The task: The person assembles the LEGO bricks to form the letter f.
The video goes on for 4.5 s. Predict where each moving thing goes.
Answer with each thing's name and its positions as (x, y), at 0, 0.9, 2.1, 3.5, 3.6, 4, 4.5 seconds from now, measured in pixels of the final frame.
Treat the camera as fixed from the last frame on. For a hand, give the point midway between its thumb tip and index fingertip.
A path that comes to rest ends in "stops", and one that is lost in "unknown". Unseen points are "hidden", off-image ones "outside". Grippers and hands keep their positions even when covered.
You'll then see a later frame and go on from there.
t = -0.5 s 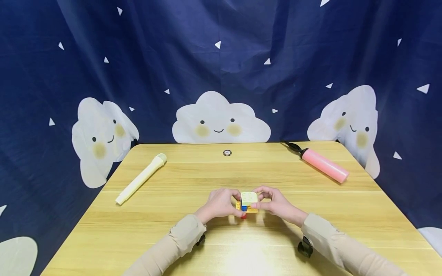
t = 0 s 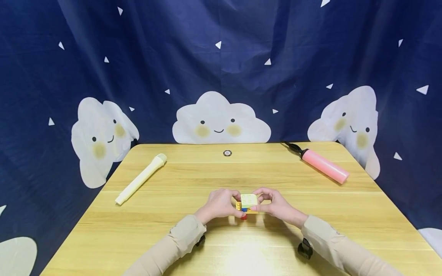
multicolored LEGO brick assembly: (247, 206) (247, 206) (246, 207) (246, 184) (246, 181) (245, 180) (244, 187)
left hand: (243, 212) (243, 211) (239, 211) (240, 188) (239, 184) (238, 183) (238, 189)
right hand: (251, 204) (250, 205) (250, 205) (253, 187) (252, 183) (249, 181) (249, 188)

